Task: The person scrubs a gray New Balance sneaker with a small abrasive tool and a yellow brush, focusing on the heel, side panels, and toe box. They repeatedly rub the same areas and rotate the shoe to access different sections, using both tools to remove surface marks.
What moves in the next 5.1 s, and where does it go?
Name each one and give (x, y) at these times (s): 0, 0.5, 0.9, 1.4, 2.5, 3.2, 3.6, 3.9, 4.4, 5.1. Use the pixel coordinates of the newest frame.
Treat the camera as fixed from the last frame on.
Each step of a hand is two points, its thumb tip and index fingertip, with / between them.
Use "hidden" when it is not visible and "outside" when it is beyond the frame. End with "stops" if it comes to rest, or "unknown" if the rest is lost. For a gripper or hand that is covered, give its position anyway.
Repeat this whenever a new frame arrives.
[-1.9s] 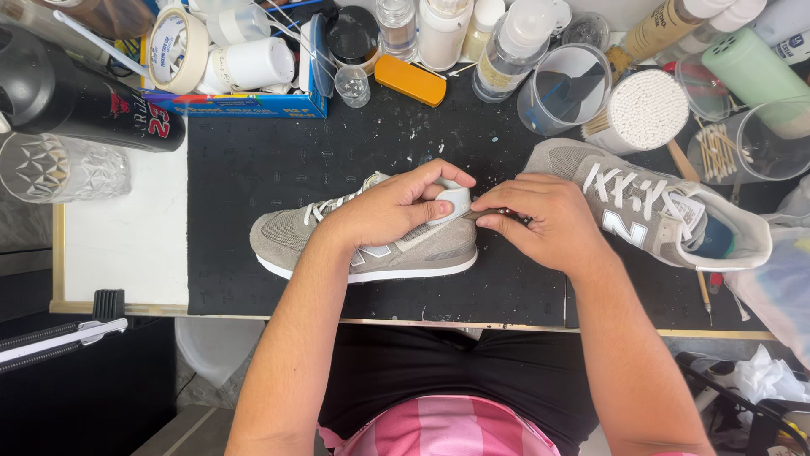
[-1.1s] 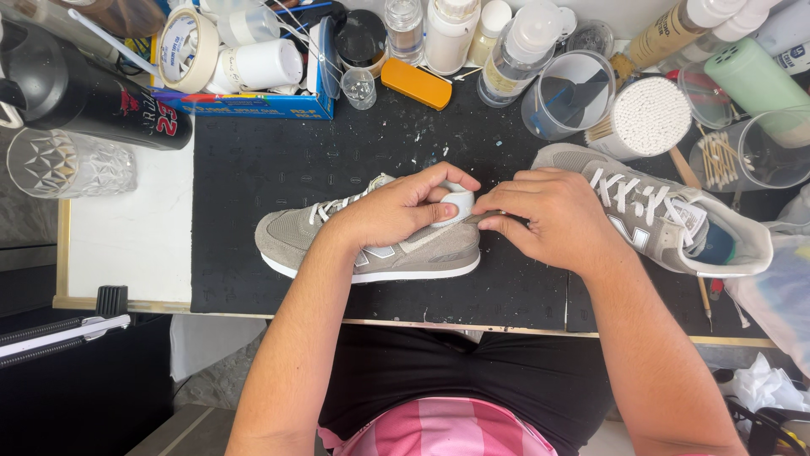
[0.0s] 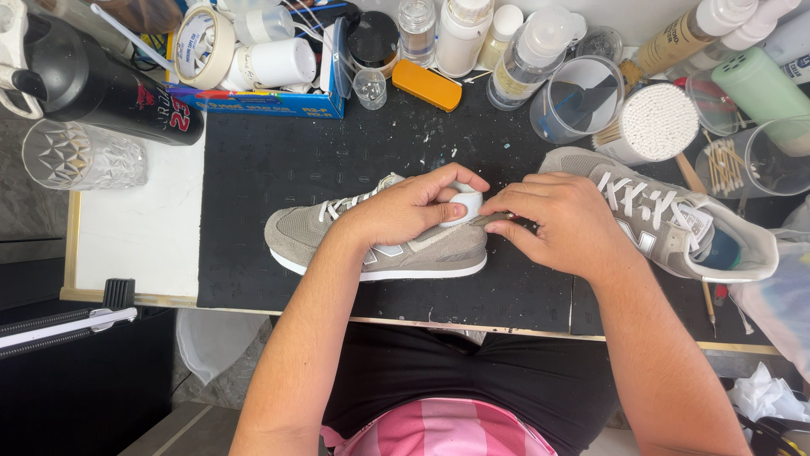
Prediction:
right hand: (489, 230)/(488, 213) (490, 227)/(490, 209) (487, 228)/(489, 214) (483, 228)/(482, 212) (476, 234)/(473, 222) (473, 236)/(472, 222) (467, 239)/(474, 220) (471, 238)/(477, 221) (464, 241)/(466, 227) (461, 249)/(457, 232)

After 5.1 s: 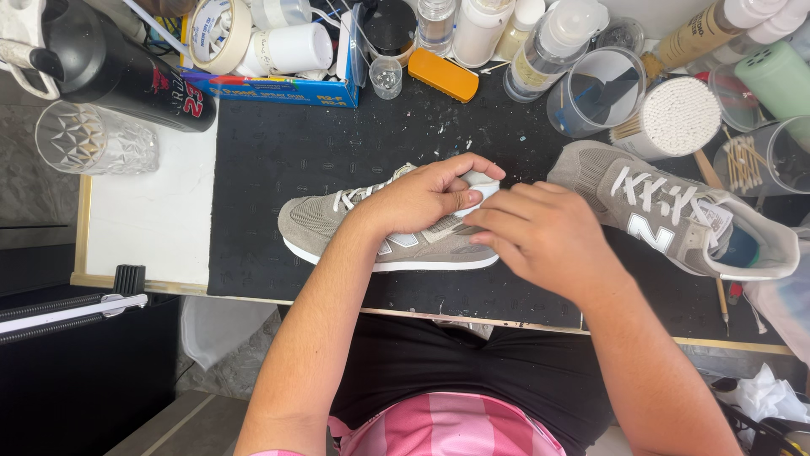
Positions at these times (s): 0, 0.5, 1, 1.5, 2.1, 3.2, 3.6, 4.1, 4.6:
gray New Balance sneaker: (394, 229) (393, 230) (393, 230) (390, 235) (390, 233) (407, 221) (420, 216) (412, 216) (410, 214)
left hand: (482, 199)/(500, 176) (484, 199)/(503, 175) (481, 199)/(499, 177) (477, 202)/(497, 178) (478, 201)/(499, 178) (484, 180)/(492, 153) (458, 231)/(468, 195) (445, 241)/(447, 215) (439, 225)/(432, 207)
right hand: (476, 241)/(473, 224) (481, 240)/(481, 222) (478, 242)/(476, 228) (470, 244)/(468, 232) (468, 247)/(466, 232) (480, 247)/(508, 205) (480, 242)/(508, 202) stops

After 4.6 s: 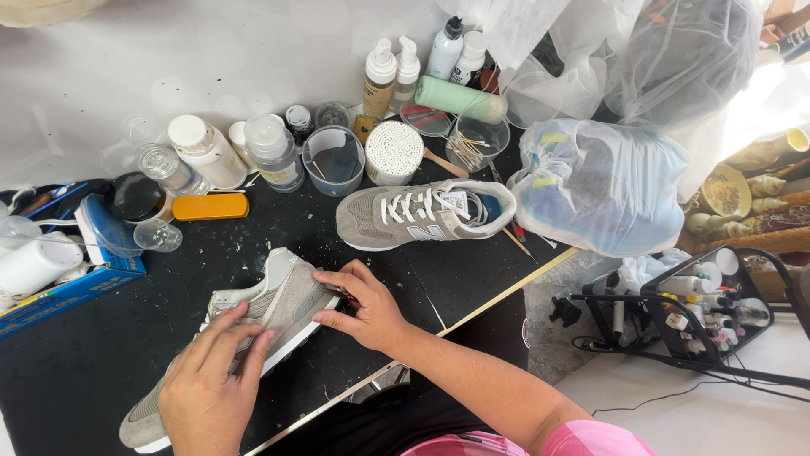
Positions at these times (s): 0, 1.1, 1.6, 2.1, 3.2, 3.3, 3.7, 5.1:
gray New Balance sneaker: (235, 347) (224, 355) (223, 355) (223, 356) (224, 355) (223, 356) (222, 358) (225, 349)
left hand: (270, 337)/(254, 326) (262, 362)/(251, 311) (264, 361)/(252, 309) (264, 361)/(253, 309) (259, 363)/(249, 309) (258, 363)/(249, 309) (254, 363)/(248, 306) (271, 333)/(251, 292)
right hand: (315, 322)/(316, 277) (288, 325)/(263, 315) (286, 324)/(270, 320) (284, 330)/(269, 327) (275, 332)/(257, 339) (276, 333)/(257, 341) (279, 336)/(264, 341) (308, 312)/(283, 314)

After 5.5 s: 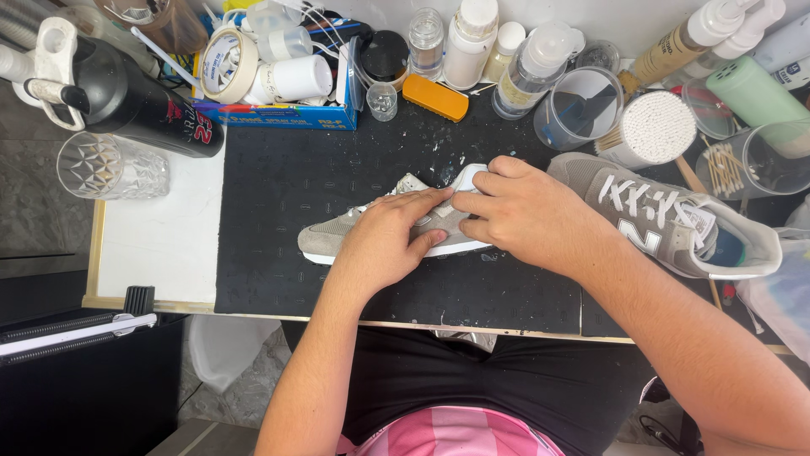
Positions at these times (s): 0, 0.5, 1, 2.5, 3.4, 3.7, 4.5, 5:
gray New Balance sneaker: (402, 224) (405, 223) (405, 226) (424, 233) (409, 253) (406, 255) (419, 251) (414, 246)
red-handled thread snips: hidden hidden hidden (631, 274) (605, 254) (574, 240) (691, 263) (691, 263)
left hand: (447, 236)/(449, 190) (448, 237)/(451, 190) (448, 239)/(452, 191) (474, 248)/(471, 201) (474, 264)/(461, 224) (478, 278)/(471, 229) (488, 270)/(489, 227) (481, 256)/(486, 218)
right hand: (486, 231)/(472, 227) (490, 234)/(469, 227) (495, 233)/(477, 221) (502, 243)/(522, 212) (543, 245)/(561, 211) (526, 242)/(529, 217) (622, 109)/(616, 103) (652, 172)/(660, 167)

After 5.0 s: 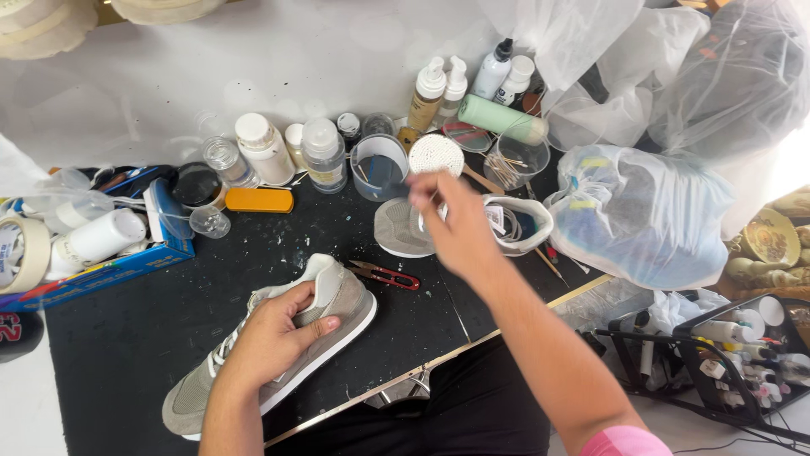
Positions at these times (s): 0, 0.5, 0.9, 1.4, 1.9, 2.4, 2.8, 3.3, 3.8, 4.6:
small dark gray abrasive pad: (408, 190) (355, 298) (361, 293) (368, 272) (353, 290) (349, 287) (342, 305) (346, 287) stops
left hand: (338, 323)/(332, 289) (339, 319)/(335, 290) (337, 313)/(330, 291) (329, 295)/(327, 299) (328, 289)/(323, 303) (327, 283)/(324, 310) (326, 282)/(327, 306) stops
right hand: (415, 201)/(419, 195) (372, 302)/(355, 286) (363, 303)/(357, 289) (373, 274)/(373, 258) (355, 293)/(354, 278) (350, 286)/(350, 275) (346, 295)/(346, 291) stops

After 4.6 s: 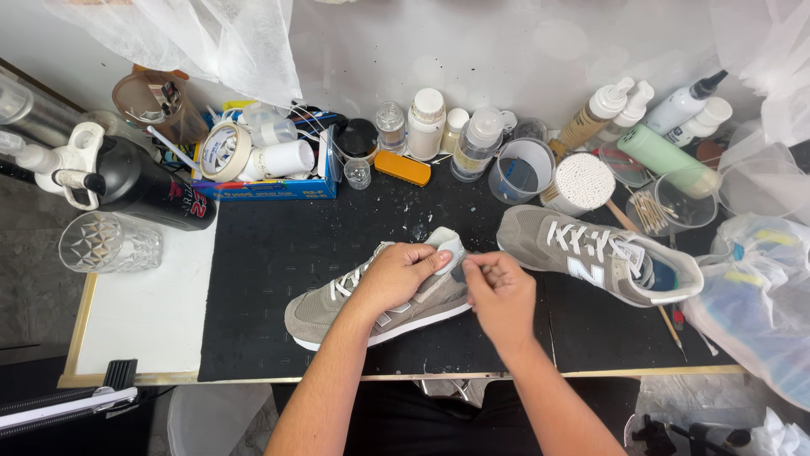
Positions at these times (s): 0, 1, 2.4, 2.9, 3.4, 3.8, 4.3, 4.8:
small dark gray abrasive pad: (462, 269) (450, 284) (452, 285) (442, 293) (447, 286) (460, 274) (447, 285) (455, 268)
left hand: (450, 257)/(440, 275) (451, 254)/(441, 274) (449, 256)/(437, 276) (447, 253)/(439, 270) (448, 250)/(441, 264) stops
right hand: (462, 271)/(462, 271) (451, 280)/(451, 279) (454, 283)/(453, 283) (444, 292)/(445, 287) (450, 282)/(451, 281) (460, 272)/(461, 270) (443, 289)/(444, 285) (453, 273)/(454, 270)

